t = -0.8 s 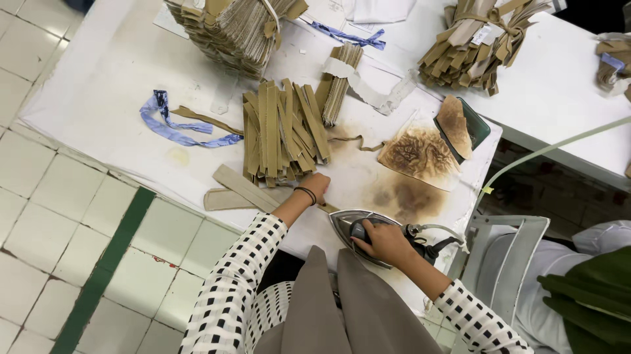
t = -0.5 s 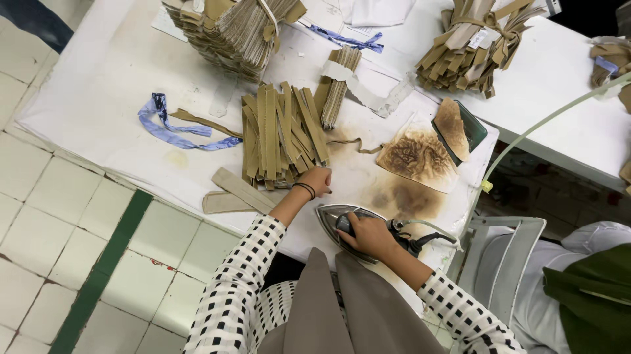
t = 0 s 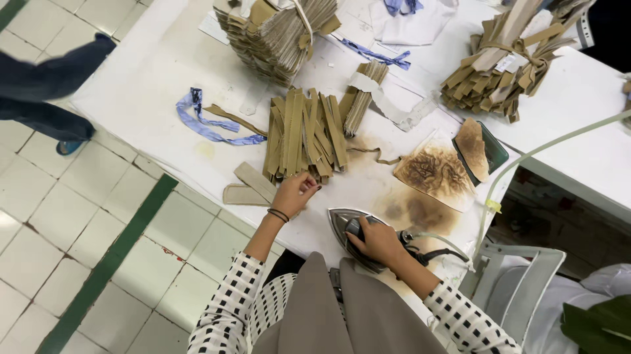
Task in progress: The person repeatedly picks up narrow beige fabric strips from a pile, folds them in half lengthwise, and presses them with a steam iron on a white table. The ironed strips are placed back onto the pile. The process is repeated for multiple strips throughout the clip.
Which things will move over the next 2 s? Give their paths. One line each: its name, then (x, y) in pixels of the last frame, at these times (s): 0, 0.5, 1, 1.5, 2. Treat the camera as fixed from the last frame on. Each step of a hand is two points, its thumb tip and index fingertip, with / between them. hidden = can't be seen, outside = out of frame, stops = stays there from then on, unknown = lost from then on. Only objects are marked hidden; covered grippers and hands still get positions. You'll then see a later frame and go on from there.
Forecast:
left hand: (317, 189)/(314, 186) (323, 211)/(322, 209) (312, 207)/(311, 206) (311, 207)/(309, 206) (315, 205)/(314, 204)

